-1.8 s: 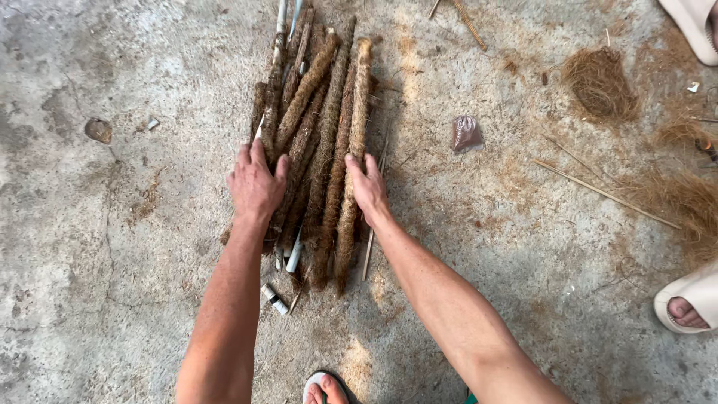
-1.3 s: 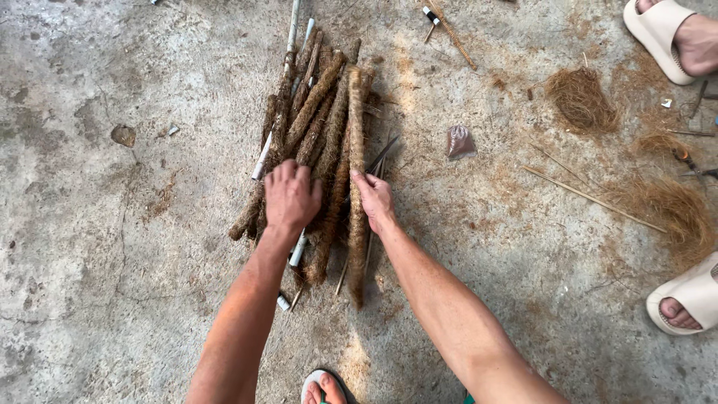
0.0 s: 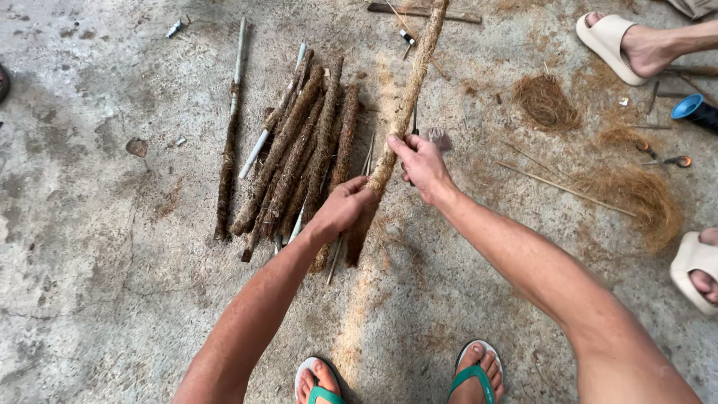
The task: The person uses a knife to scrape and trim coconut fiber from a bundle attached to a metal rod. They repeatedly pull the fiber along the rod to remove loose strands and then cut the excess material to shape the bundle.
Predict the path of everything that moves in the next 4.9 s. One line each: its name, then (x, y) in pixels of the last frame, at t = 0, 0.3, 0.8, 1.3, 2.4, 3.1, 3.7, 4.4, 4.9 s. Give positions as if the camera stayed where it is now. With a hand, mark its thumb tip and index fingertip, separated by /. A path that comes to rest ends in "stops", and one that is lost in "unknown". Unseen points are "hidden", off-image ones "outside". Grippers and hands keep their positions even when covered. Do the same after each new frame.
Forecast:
light brown coconut-fiber-wrapped rod: (401, 123) (440, 130) (469, 127) (455, 123) (354, 102) (374, 98) (413, 73) (410, 53) (439, 39)
black-handled knife: (414, 126) hidden hidden hidden (438, 196) (414, 101) (430, 66) (421, 88) (447, 124)
left hand: (373, 196)/(367, 182) (355, 205)/(356, 203) (298, 199)/(284, 169) (414, 203)/(406, 162) (327, 61)/(321, 34) (347, 70)/(367, 32) (408, 33)/(434, 25) (396, 9)/outside (430, 13)/(455, 1)
right hand: (392, 140)/(391, 144) (446, 118)/(442, 130) (478, 103)/(476, 110) (479, 101)/(457, 105) (457, 209)/(444, 200) (418, 137)/(412, 109) (427, 94)/(425, 95) (419, 112)/(421, 109) (421, 156)/(417, 166)

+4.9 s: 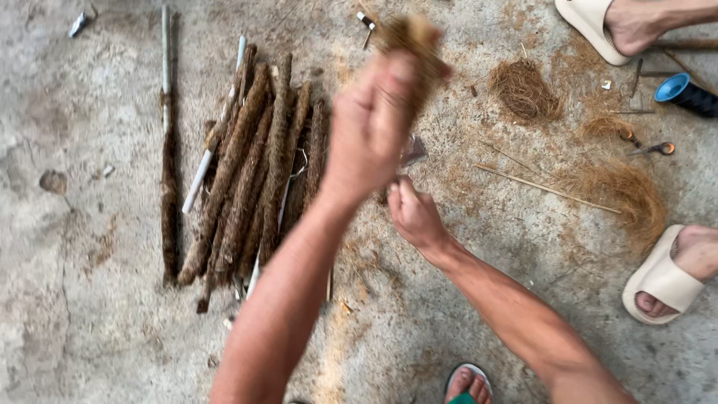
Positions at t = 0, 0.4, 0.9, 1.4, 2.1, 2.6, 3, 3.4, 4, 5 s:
light brown coconut-fiber-wrapped rod: (413, 95) (440, 85) (428, 84) (393, 99) (374, 107) (384, 108) (395, 82) (403, 71) (434, 55) (483, 51)
black-handled knife: (423, 157) (445, 181) (439, 101) (401, 162) (396, 206) (404, 210) hidden hidden hidden hidden
left hand: (401, 67)/(431, 46) (430, 60)/(454, 36) (419, 49)/(447, 26) (376, 43)/(404, 17) (341, 47)/(372, 28) (361, 47)/(380, 33) (380, 44)/(400, 43) (381, 49)/(403, 59) (416, 43)/(428, 53) (472, 59)/(481, 36)
right hand: (395, 190)/(391, 199) (434, 201)/(425, 191) (434, 130)/(426, 127) (401, 185)/(398, 179) (396, 214)/(399, 210) (404, 217)/(405, 217) (396, 200)/(400, 203) (398, 194)/(402, 196) (393, 202)/(398, 209) (396, 208)/(393, 204)

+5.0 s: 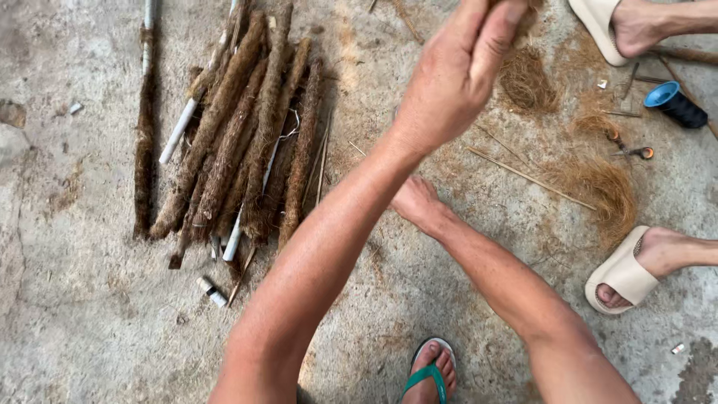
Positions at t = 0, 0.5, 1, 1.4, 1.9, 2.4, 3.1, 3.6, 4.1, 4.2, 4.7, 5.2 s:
light brown coconut-fiber-wrapped rod: (525, 22) (524, 88) (518, 74) (496, 42) (383, 77) (367, 89) (396, 98) (358, 110) (348, 132) (352, 131) (355, 123) (342, 120)
black-handled knife: hidden hidden hidden (397, 220) (412, 207) (395, 136) (427, 137) (416, 155) (389, 194) (393, 193) (391, 191) (385, 201)
left hand: (513, 29)/(523, 4) (567, 99)/(551, 39) (553, 95)/(548, 43) (518, 48)/outside (390, 57)/(376, 6) (407, 76)/(392, 86) (440, 94)/(417, 121) (373, 65)/(360, 96) (367, 90)/(360, 118) (378, 94)/(365, 122) (376, 91)/(366, 116) (360, 87)/(353, 118)
right hand: (389, 185)/(386, 180) (381, 180)/(382, 174) (377, 211)/(378, 198) (404, 232)/(406, 214) (405, 224)/(405, 213) (372, 167)/(378, 154) (408, 146)/(402, 151) (409, 171)/(408, 170) (387, 197)/(388, 217) (393, 200)/(394, 220) (389, 201)/(389, 220) (387, 212)/(388, 223)

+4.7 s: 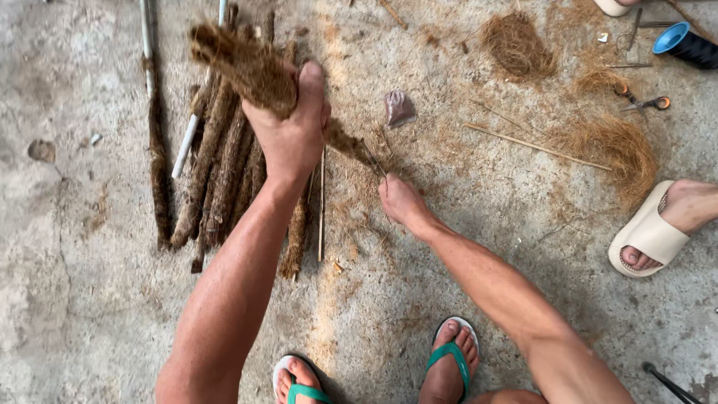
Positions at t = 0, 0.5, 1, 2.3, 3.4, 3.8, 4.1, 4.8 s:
light brown coconut-fiber-wrapped rod: (301, 109) (290, 108) (286, 106) (344, 128) (286, 116) (295, 117) (322, 122) (249, 141)
black-handled knife: (383, 173) (379, 184) (371, 177) (386, 182) (391, 184) (393, 191) (402, 185) (416, 183)
left hand: (312, 75)/(311, 100) (299, 74)/(300, 105) (305, 102)/(287, 124) (356, 99)/(342, 85) (280, 108)/(208, 96) (292, 94)/(216, 86) (320, 106)/(285, 83) (162, 99)/(183, 117)
right hand: (382, 183)/(385, 201) (383, 195)/(386, 205) (371, 194)/(370, 204) (388, 199)/(393, 213) (390, 199)/(391, 214) (392, 203)/(409, 197) (395, 197)/(400, 210) (409, 191)/(414, 206)

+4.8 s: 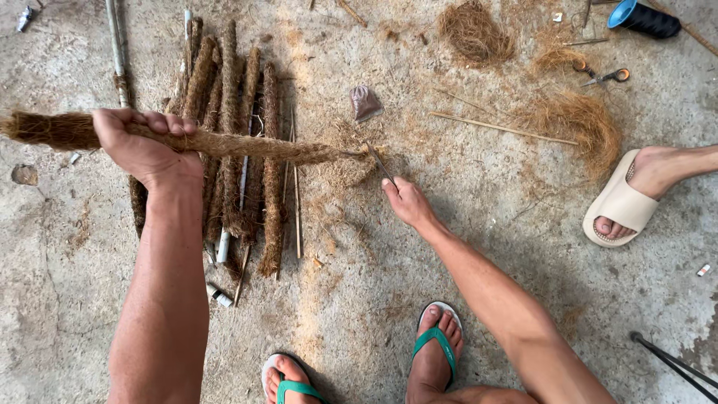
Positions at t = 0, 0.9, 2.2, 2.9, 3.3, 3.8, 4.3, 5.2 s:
light brown coconut-fiber-wrapped rod: (208, 143) (218, 150) (216, 154) (294, 107) (340, 132) (340, 164) (340, 169) (327, 185)
black-handled knife: (385, 171) (394, 204) (394, 204) (394, 204) (394, 204) (394, 204) (394, 204) (380, 172)
left hand: (113, 108)/(135, 123) (119, 125)/(138, 136) (121, 131)/(144, 143) (292, 116)/(246, 103) (339, 194)/(349, 200) (343, 201)/(348, 211) (346, 209)/(345, 218) (293, 221)/(299, 208)
right hand: (384, 181)/(392, 195) (388, 136)/(378, 147) (395, 129)/(388, 127) (332, 172)/(332, 152) (348, 154)/(342, 167) (355, 152)/(368, 147) (357, 151)/(359, 134) (373, 190)/(377, 165)

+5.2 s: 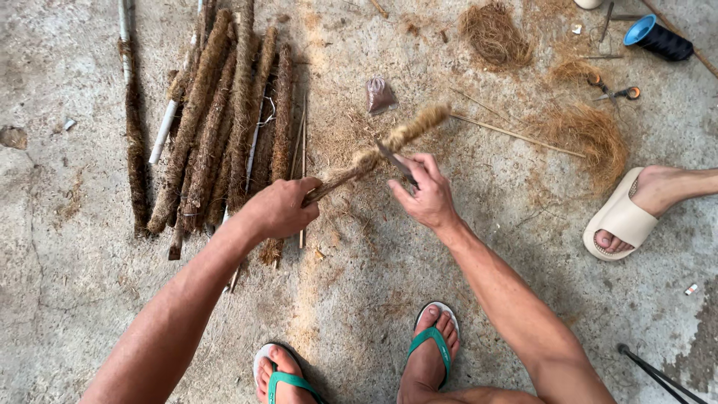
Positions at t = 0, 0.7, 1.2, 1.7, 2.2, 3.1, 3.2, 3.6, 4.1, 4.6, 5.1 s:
light brown coconut-fiber-wrapped rod: (348, 175) (313, 133) (289, 102) (293, 113) (296, 120) (285, 110) (289, 106) (294, 89) (290, 88) (279, 89) (292, 105)
black-handled knife: (402, 167) (372, 138) (349, 144) (351, 142) (354, 150) hidden hidden hidden (370, 157) (361, 155) (392, 175)
left hand: (310, 208)/(316, 196) (248, 83)/(247, 80) (186, 25)/(210, 56) (190, 39)/(211, 61) (178, 41)/(212, 81) (192, 41)/(222, 74) (211, 28)/(237, 64) (222, 7)/(253, 60) (220, 7)/(254, 54) (207, 10)/(243, 64) (217, 27)/(245, 71)
right hand: (391, 184)/(398, 160) (364, 164)/(370, 160) (353, 177)/(354, 144) (358, 178)/(362, 149) (358, 173)/(353, 151) (406, 199)/(414, 203) (409, 207)/(417, 210) (410, 211)/(418, 219) (377, 175)/(381, 185) (370, 174)/(373, 183) (397, 186)/(403, 193)

